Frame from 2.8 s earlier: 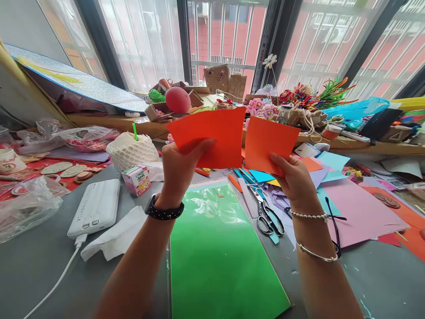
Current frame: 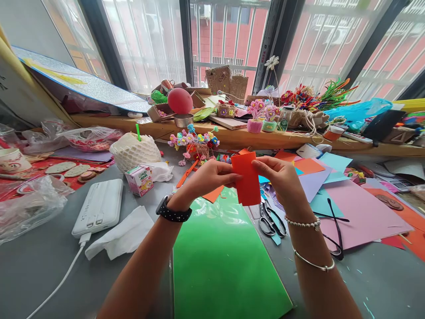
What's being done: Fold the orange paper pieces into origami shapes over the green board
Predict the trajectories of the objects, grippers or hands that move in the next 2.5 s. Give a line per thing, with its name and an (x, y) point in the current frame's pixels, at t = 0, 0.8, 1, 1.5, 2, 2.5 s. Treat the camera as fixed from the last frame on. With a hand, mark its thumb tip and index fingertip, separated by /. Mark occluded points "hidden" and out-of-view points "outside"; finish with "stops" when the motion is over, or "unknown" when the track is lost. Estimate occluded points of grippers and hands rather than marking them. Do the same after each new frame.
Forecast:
orange paper piece: (246, 179) (246, 179) (246, 180) (243, 175) (244, 184) (241, 190)
left hand: (245, 178)/(244, 182) (242, 179)/(242, 182) (242, 179)/(243, 182) (241, 175)/(238, 179) (232, 169)/(230, 169) (236, 173)/(234, 176)
right hand: (254, 163)/(250, 162) (251, 165)/(251, 165) (252, 165)/(252, 165) (249, 167)/(249, 168) (244, 172)/(247, 176) (241, 178)/(240, 182)

